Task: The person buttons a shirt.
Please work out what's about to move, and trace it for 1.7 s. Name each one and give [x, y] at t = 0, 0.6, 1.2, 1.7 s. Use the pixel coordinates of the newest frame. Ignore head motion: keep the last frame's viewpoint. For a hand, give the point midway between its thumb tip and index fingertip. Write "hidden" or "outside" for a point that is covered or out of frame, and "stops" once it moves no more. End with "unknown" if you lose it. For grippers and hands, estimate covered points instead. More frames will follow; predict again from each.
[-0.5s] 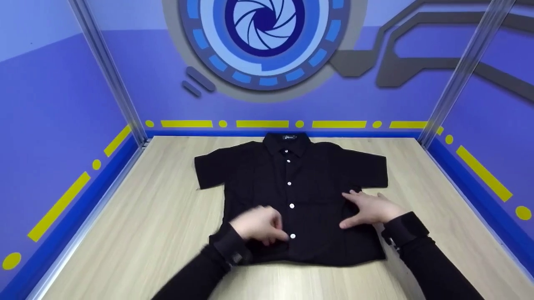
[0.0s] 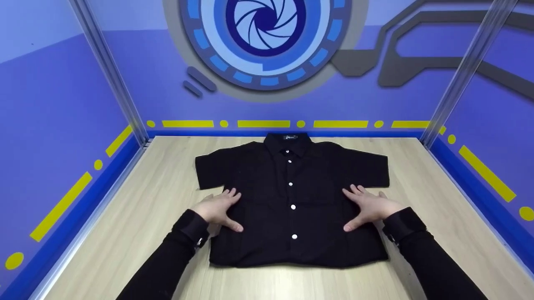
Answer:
left hand: [245, 213] [236, 192] [231, 194] [248, 200]
right hand: [347, 210] [354, 193] [358, 197] [338, 199]

